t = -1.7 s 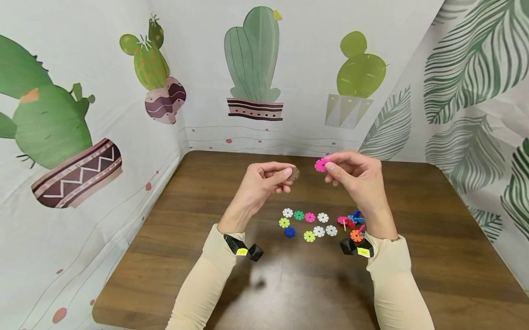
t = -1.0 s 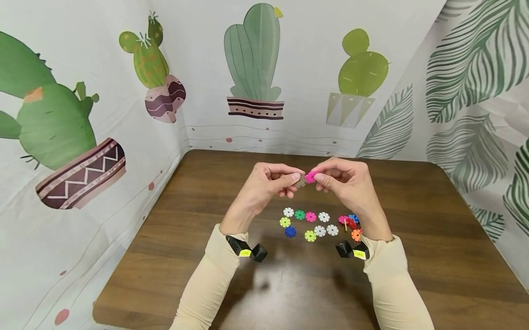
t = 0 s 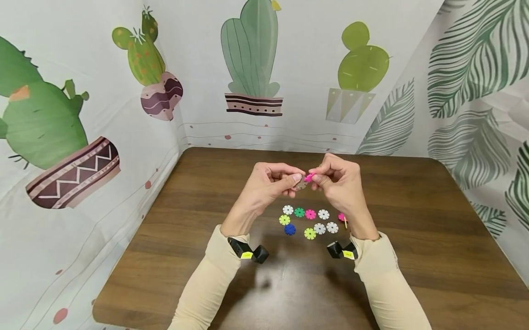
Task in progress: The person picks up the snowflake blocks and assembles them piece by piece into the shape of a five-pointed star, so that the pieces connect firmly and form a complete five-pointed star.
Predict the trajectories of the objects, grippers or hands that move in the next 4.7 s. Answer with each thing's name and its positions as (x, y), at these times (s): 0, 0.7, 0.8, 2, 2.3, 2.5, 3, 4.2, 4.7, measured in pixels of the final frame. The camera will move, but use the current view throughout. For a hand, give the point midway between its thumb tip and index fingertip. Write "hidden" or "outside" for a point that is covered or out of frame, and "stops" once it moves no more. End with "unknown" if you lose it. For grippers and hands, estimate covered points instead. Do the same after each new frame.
brown snowflake block: (301, 182) (285, 170) (285, 169) (255, 157) (266, 159) (275, 164) (289, 172) (291, 172) (301, 166)
pink snowflake block: (310, 178) (291, 161) (290, 160) (259, 151) (269, 153) (279, 157) (291, 163) (293, 162) (304, 157)
white snowflake block: (288, 210) (288, 210) (288, 210) (299, 178) (304, 166) (298, 169) (296, 170) (298, 168) (308, 163)
left hand: (303, 177) (287, 162) (287, 162) (257, 153) (267, 155) (277, 159) (290, 168) (293, 166) (288, 165)
right hand: (313, 176) (293, 176) (290, 183) (301, 178) (309, 166) (305, 169) (303, 171) (305, 170) (317, 166)

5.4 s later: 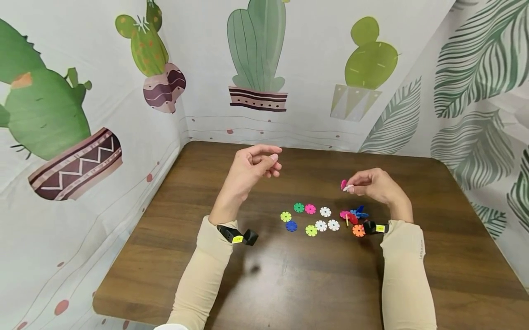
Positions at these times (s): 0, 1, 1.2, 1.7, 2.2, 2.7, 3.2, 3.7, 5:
white snowflake block: (348, 188) (351, 198) stops
pink snowflake block: (310, 209) (311, 210) (312, 203) (327, 169) (337, 165) (336, 165) (339, 167) (345, 166) (322, 174)
green snowflake block: (298, 207) (298, 207) (298, 207) (298, 207) (297, 206) (296, 206) (295, 205) (297, 174) (304, 178)
left hand: (280, 155) (283, 158) (283, 159) (297, 183) (302, 208) (299, 208) (301, 205) (299, 171) (304, 174)
right hand: (350, 190) (311, 211) (312, 206) (325, 168) (337, 164) (337, 164) (339, 164) (340, 165) (319, 178)

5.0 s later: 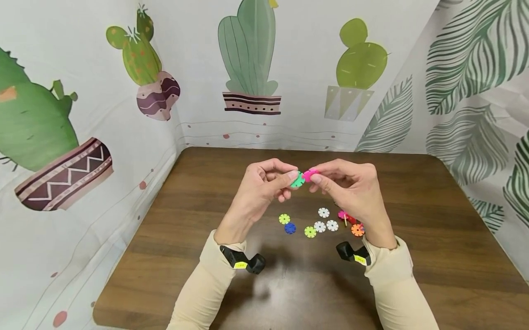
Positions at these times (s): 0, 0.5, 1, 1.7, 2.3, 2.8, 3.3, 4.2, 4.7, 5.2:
pink snowflake block: (311, 174) (308, 171) (282, 153) (261, 146) (288, 156) (292, 158) (292, 159) (246, 136) (264, 146) (289, 166)
green snowflake block: (297, 180) (298, 176) (273, 162) (254, 155) (280, 166) (286, 168) (285, 168) (243, 147) (253, 145) (276, 162)
yellow-green snowflake block: (284, 219) (284, 219) (284, 219) (286, 208) (293, 165) (296, 164) (293, 165) (249, 144) (261, 155) (283, 173)
dark blue snowflake block: (290, 228) (290, 228) (290, 228) (290, 228) (290, 228) (290, 228) (290, 228) (292, 230) (294, 198) (305, 167)
left hand: (298, 176) (298, 171) (269, 154) (252, 149) (278, 160) (283, 162) (283, 163) (238, 142) (251, 146) (275, 164)
right hand: (313, 179) (310, 174) (284, 199) (285, 208) (296, 166) (299, 165) (295, 167) (294, 231) (293, 199) (309, 168)

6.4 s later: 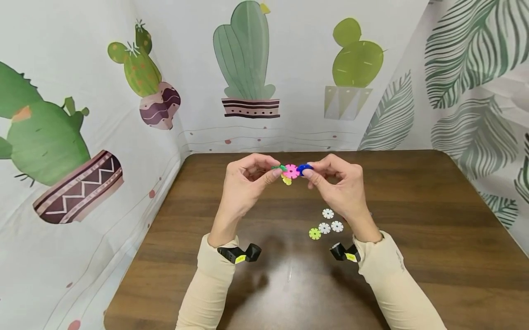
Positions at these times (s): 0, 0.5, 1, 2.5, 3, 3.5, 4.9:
pink snowflake block: (345, 193) (345, 193) (345, 193) (345, 193) (345, 193) (345, 192) (316, 182)
white snowflake block: (349, 197) (349, 197) (349, 197) (349, 197) (349, 197) (348, 197) (324, 188)
green snowflake block: (282, 168) (284, 168) (285, 172) (277, 180) (276, 182) hidden (284, 189)
yellow-green snowflake block: (287, 180) (290, 180) (297, 180) (292, 187) (293, 188) (292, 188) (298, 197)
dark blue snowflake block: (304, 170) (306, 169) (308, 168) (301, 175) (302, 177) (302, 175) (309, 187)
left hand: (281, 169) (284, 169) (292, 170) (298, 177) (298, 179) (298, 179) (307, 189)
right hand: (307, 172) (310, 171) (314, 168) (326, 164) (347, 179) (342, 195) (321, 182)

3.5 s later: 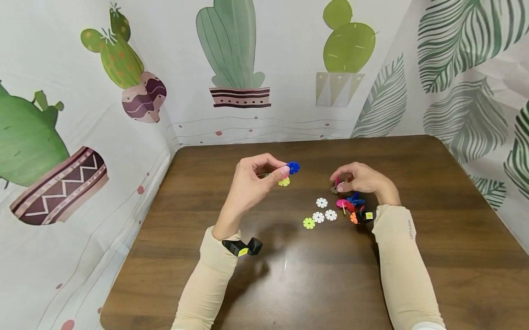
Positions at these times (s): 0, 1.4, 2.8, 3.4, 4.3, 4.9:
brown snowflake block: (335, 190) hidden hidden hidden (298, 172) hidden
pink snowflake block: (338, 182) (308, 174) (309, 170) (307, 168) (309, 179) (311, 181)
white snowflake block: (341, 187) (317, 180) (316, 175) (314, 168) (309, 171) (308, 175)
pink snowflake block: hidden hidden hidden (291, 181) (320, 189) (328, 184)
green snowflake block: hidden (275, 182) (276, 182) (281, 189) (317, 194) (327, 187)
yellow-green snowflake block: (283, 181) (289, 190) (291, 191) (291, 190) (327, 189) (335, 184)
dark blue snowflake block: (293, 168) (300, 179) (302, 178) (301, 177) (317, 183) (321, 179)
left hand: (290, 171) (298, 182) (300, 179) (297, 170) (298, 174) (305, 179)
right hand: (336, 186) (313, 174) (311, 167) (311, 165) (313, 168) (315, 167)

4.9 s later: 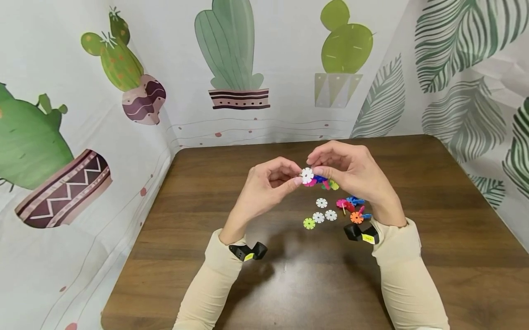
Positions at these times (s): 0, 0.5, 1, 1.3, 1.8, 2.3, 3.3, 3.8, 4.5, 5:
brown snowflake block: hidden hidden (280, 173) (277, 173) (273, 173) (270, 177) (268, 191) (261, 176) (276, 184) (277, 186)
pink snowflake block: (310, 182) (309, 183) (297, 175) (294, 175) (290, 174) (288, 180) (287, 195) (281, 179) (297, 189) (297, 191)
white snowflake block: (307, 175) (304, 176) (291, 170) (289, 169) (284, 170) (281, 174) (280, 188) (273, 172) (291, 181) (292, 184)
pink snowflake block: (326, 184) (326, 188) (314, 182) (310, 180) (306, 180) (305, 186) (305, 202) (298, 187) (309, 198) (311, 202)
green snowflake block: (326, 187) (328, 193) (319, 184) (315, 183) (310, 183) (310, 190) (308, 207) (301, 191) (307, 202) (308, 205)
yellow-green snowflake block: (334, 184) (334, 188) (323, 179) (320, 178) (316, 179) (314, 185) (314, 200) (308, 184) (318, 197) (320, 200)
dark blue snowflake block: (320, 179) (319, 181) (307, 174) (304, 173) (300, 174) (297, 180) (297, 195) (290, 179) (306, 189) (307, 191)
yellow-green snowflake block: (309, 223) (309, 223) (309, 223) (309, 223) (309, 223) (309, 223) (309, 228) (330, 170) (309, 176) (308, 177)
left hand: (304, 179) (308, 182) (295, 175) (292, 175) (288, 175) (286, 181) (286, 194) (280, 179) (296, 188) (298, 189)
right hand: (314, 167) (314, 168) (343, 163) (344, 188) (330, 212) (331, 222) (309, 228) (332, 168) (312, 176) (311, 176)

